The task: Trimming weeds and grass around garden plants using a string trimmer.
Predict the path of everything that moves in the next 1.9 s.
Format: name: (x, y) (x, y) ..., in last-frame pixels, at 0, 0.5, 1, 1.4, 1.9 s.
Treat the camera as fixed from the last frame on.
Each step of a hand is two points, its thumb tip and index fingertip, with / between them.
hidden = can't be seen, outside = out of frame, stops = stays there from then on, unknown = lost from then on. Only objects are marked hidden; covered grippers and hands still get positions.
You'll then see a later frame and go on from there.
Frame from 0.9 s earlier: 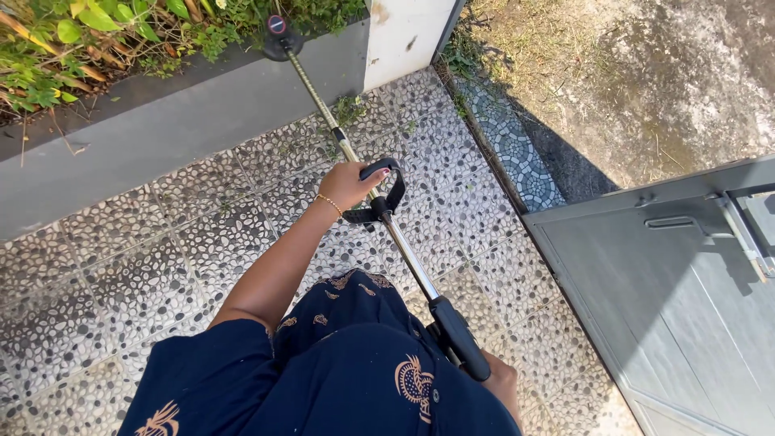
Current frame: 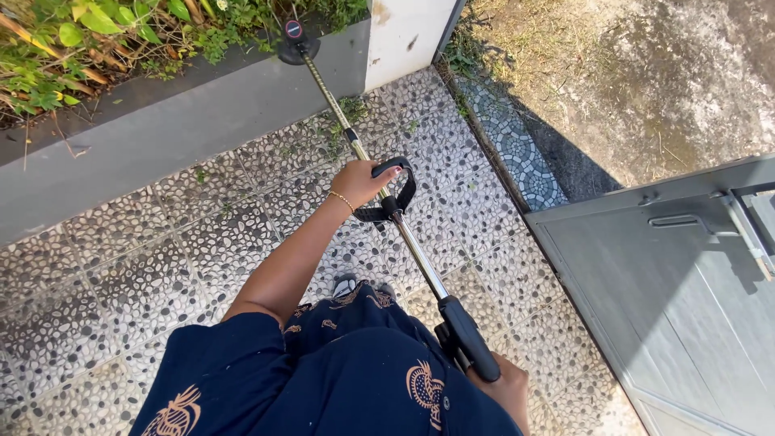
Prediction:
string trimmer with metal shaft: (390, 207) (322, 215) (397, 197) (429, 211) (458, 182)
left hand: (397, 172)/(376, 185) (311, 185)/(299, 195) (405, 166)/(389, 175) (452, 181)/(427, 192) (486, 145)/(456, 158)
right hand: (473, 368)/(478, 359) (450, 346)/(454, 328) (479, 365)/(488, 353) (527, 368)/(534, 355) (529, 338)/(534, 329)

